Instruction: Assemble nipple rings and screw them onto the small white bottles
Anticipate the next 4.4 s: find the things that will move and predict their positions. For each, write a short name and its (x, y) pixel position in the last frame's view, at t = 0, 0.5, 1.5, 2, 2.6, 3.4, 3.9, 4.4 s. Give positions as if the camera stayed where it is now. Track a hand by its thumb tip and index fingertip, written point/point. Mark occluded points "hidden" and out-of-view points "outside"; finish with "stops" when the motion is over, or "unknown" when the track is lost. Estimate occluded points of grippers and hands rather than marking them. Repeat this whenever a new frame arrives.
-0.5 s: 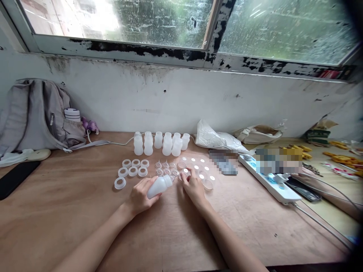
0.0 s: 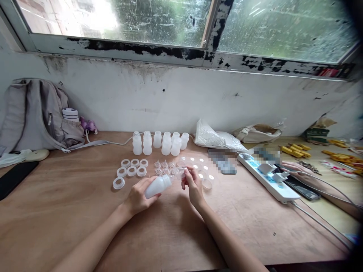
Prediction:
small white bottle: (154, 188) (154, 188) (160, 201) (160, 201) (162, 203) (157, 186) (163, 160) (156, 146)
white ring with nipple: (167, 181) (168, 181) (175, 198) (175, 198) (176, 200) (168, 181) (175, 155) hidden
clear dome cap: (184, 174) (176, 177) (182, 196) (183, 197) (182, 200) (174, 179) (182, 153) hidden
left hand: (158, 194)/(158, 177) (157, 194)/(158, 178) (159, 208)/(166, 189) (160, 210)/(166, 190) (161, 210)/(168, 192) (160, 193)/(159, 176) (142, 179)/(142, 167) (140, 179)/(143, 172)
right hand: (186, 170)/(183, 169) (179, 174)/(177, 173) (177, 173)/(170, 189) (177, 174)/(172, 190) (172, 180)/(172, 192) (174, 178)/(172, 174) (180, 156)/(183, 148) (158, 137)/(159, 132)

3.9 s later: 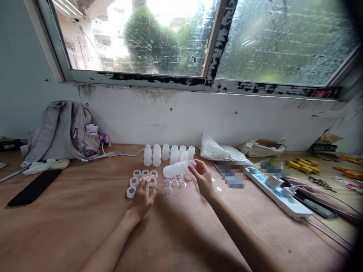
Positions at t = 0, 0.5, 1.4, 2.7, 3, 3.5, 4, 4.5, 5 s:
small white bottle: (173, 171) (165, 158) stops
white screw ring: (131, 192) (131, 192) (135, 186) (170, 184) (173, 186) (172, 187) (166, 190) (168, 190) (170, 189)
clear silicone nipple: (168, 190) (168, 190) (168, 190) (174, 187) (176, 187) (174, 187) stops
left hand: (155, 188)/(155, 176) (152, 189)/(154, 182) (141, 185)/(139, 179) (175, 188)/(171, 182) (174, 179)/(175, 179) (177, 187)/(175, 182) (171, 183)/(170, 181) (174, 184)/(172, 183) (175, 184)/(174, 183)
right hand: (189, 167)/(191, 160) (168, 150)/(169, 145) (170, 155)/(169, 150) (178, 196)/(175, 181) (180, 189)/(176, 182) (177, 190)/(171, 184) (175, 191)/(171, 185) (174, 184)/(172, 185) (174, 182)/(172, 185)

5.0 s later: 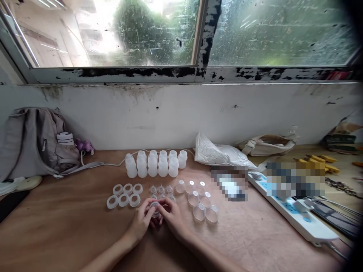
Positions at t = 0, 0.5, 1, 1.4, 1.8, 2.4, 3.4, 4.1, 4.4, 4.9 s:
left hand: (157, 206)/(158, 203) (156, 206)/(156, 207) (157, 210)/(156, 205) (155, 211)/(156, 205) (155, 206)/(156, 205) (157, 208)/(157, 208) (156, 206)/(156, 207) (158, 213)/(157, 208) (157, 211)/(157, 207) (157, 209)/(155, 210)

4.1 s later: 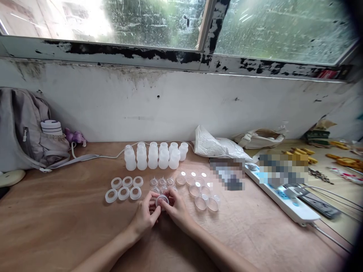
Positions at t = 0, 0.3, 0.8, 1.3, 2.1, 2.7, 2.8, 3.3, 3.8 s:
left hand: (163, 205)/(161, 200) (162, 203)/(162, 199) (161, 202)/(159, 202) (160, 200)/(158, 202) (160, 204)/(157, 201) (160, 201)/(157, 197) (159, 201)/(157, 196) (153, 197)/(159, 197) (164, 203)/(159, 196)
right hand: (160, 199)/(164, 200) (161, 198)/(164, 201) (163, 199)/(163, 204) (161, 201)/(161, 202) (162, 204)/(159, 201) (168, 194)/(164, 191) (169, 193)/(164, 187) (164, 197)/(164, 197) (166, 194)/(166, 199)

